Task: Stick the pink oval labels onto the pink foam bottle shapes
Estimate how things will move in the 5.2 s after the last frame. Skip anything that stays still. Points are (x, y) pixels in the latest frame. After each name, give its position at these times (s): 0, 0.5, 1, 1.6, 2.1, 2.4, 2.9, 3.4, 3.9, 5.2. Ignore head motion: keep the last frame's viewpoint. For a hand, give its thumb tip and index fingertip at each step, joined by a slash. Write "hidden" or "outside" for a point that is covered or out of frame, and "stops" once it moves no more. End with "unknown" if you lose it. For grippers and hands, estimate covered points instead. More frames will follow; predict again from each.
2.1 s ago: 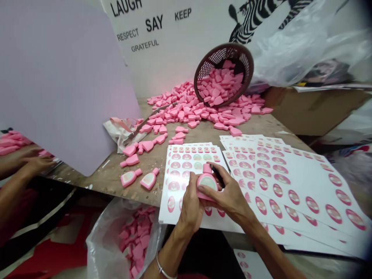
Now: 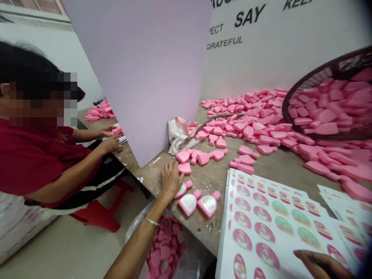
pink foam bottle: (184, 168) (223, 201) outside (296, 231) (290, 224) (286, 224) (285, 223) (284, 222) (292, 230) (288, 242)
black tweezers: hidden hidden outside (317, 234) (310, 237) (311, 235) (313, 236) (340, 244) (347, 262) (314, 231)
pale green oval label: hidden hidden hidden hidden hidden hidden (293, 229) (303, 225) (303, 238) (298, 249)
left hand: (181, 173)/(179, 165) (213, 209)/(215, 197) outside (309, 227)/(293, 226) (304, 223)/(288, 218) (299, 226)/(284, 215) (300, 224)/(283, 216) (302, 223)/(281, 212) (275, 205)/(294, 221) (286, 233)/(272, 223)

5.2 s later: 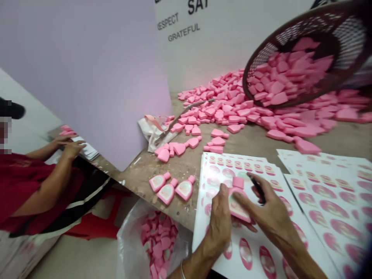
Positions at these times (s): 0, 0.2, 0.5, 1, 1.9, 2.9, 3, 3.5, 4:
pink foam bottle: (239, 201) (188, 181) (182, 163) stops
pink foam bottle: (163, 155) (163, 155) (163, 154) (172, 155) (250, 191) stops
black tweezers: (257, 188) (266, 191) (271, 197) (281, 203) (282, 199) (284, 200) (284, 196) (279, 196) (280, 196)
pale green oval label: (238, 205) hidden hidden hidden (179, 163) stops
left hand: (232, 195)/(228, 190) (194, 177)/(195, 180) (170, 157)/(166, 155) (185, 157)/(178, 156) (264, 186)/(257, 191) (262, 185)/(256, 191) stops
right hand: (236, 190)/(249, 173) (245, 188)/(252, 179) (254, 195)/(257, 186) (265, 209)/(276, 195) (277, 196)/(277, 200) (275, 196)/(279, 198) (276, 195)/(278, 197) (276, 193)/(276, 197) (274, 192)/(274, 196)

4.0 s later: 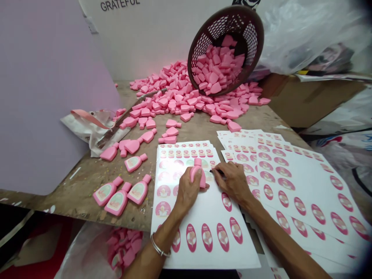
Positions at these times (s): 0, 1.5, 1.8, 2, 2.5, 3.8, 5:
pink foam bottle: (198, 174) (195, 174) (188, 177) (188, 179) (186, 178) (184, 178) (187, 190)
black tweezers: (218, 172) (232, 169) (220, 179) (213, 180) (211, 179) (206, 180) (203, 178)
pale green oval label: hidden (215, 167) (198, 177) (192, 180) (189, 179) (185, 180) (188, 191)
left hand: (201, 169)/(201, 172) (195, 164)/(198, 170) (174, 166)/(195, 171) (172, 168)/(193, 170) (171, 168)/(191, 168) (173, 173)/(180, 167) (173, 179)/(192, 179)
right hand: (214, 170)/(215, 173) (221, 167)/(225, 170) (206, 174)/(203, 171) (199, 176)/(196, 173) (196, 176)/(193, 174) (191, 176)/(190, 175) (188, 184)/(198, 162)

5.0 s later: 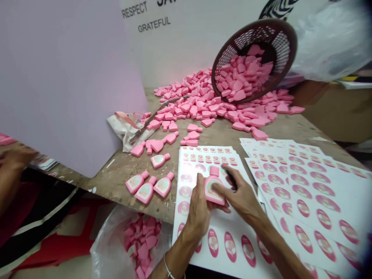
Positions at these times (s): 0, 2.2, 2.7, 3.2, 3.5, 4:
pink foam bottle: (214, 188) (172, 175) stops
pink foam bottle: (138, 150) (140, 146) (143, 148) (170, 165) (216, 166) (210, 167)
black tweezers: (231, 179) hidden hidden (258, 186) (241, 165) (227, 166)
pale green oval label: (214, 190) (173, 174) stops
left hand: (203, 175)/(218, 179) (146, 148)/(144, 146) (141, 140)/(150, 146) (175, 161)/(175, 163) (218, 156)/(218, 162) (213, 160)/(211, 164)

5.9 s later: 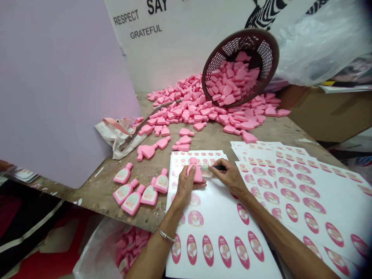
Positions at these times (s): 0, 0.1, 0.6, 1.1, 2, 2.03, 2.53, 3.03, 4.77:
pink foam bottle: (148, 151) (148, 151) (148, 151) (148, 151) (148, 151) (148, 151) (148, 151) (148, 151) (162, 174)
black tweezers: (219, 167) (228, 165) (220, 177) (217, 177) (214, 176) (214, 176) (219, 173) (188, 179) (203, 207)
pale green oval label: (206, 171) (211, 164) (198, 177) (196, 177) (194, 179) (194, 179) (192, 179) hidden hidden
left hand: (197, 165)/(197, 167) (192, 163)/(196, 167) (184, 164)/(201, 166) (181, 164)/(199, 166) (180, 165)/(198, 166) (180, 165)/(198, 166) (198, 176)/(197, 172) unknown
right hand: (211, 165)/(216, 167) (216, 162)/(218, 165) (206, 174)/(203, 172) (204, 174)/(202, 173) (202, 174)/(201, 172) (202, 174)/(201, 172) (211, 170)/(211, 164) (180, 190)/(183, 171) (203, 208)/(201, 196)

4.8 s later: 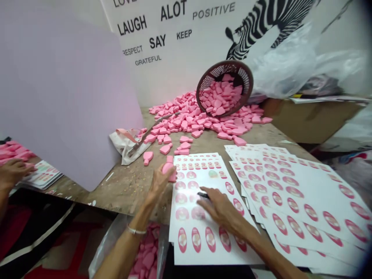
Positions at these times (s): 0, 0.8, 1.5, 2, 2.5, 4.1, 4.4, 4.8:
pink foam bottle: (169, 170) (210, 172) (207, 170) (204, 174) (212, 177) hidden hidden hidden
black tweezers: (204, 195) (223, 172) (225, 170) (231, 172) (237, 179) (219, 177) (223, 177) (232, 172)
left hand: (179, 168)/(177, 168) (216, 165)/(212, 169) (209, 163)/(208, 167) (195, 162)/(211, 169) (197, 165)/(218, 171) unknown
right hand: (204, 196)/(202, 187) (223, 171)/(222, 172) (218, 170)/(223, 172) (221, 167)/(219, 166) (222, 175)/(218, 173) (209, 179)/(210, 173) (215, 179)/(215, 174) (222, 174)/(228, 168)

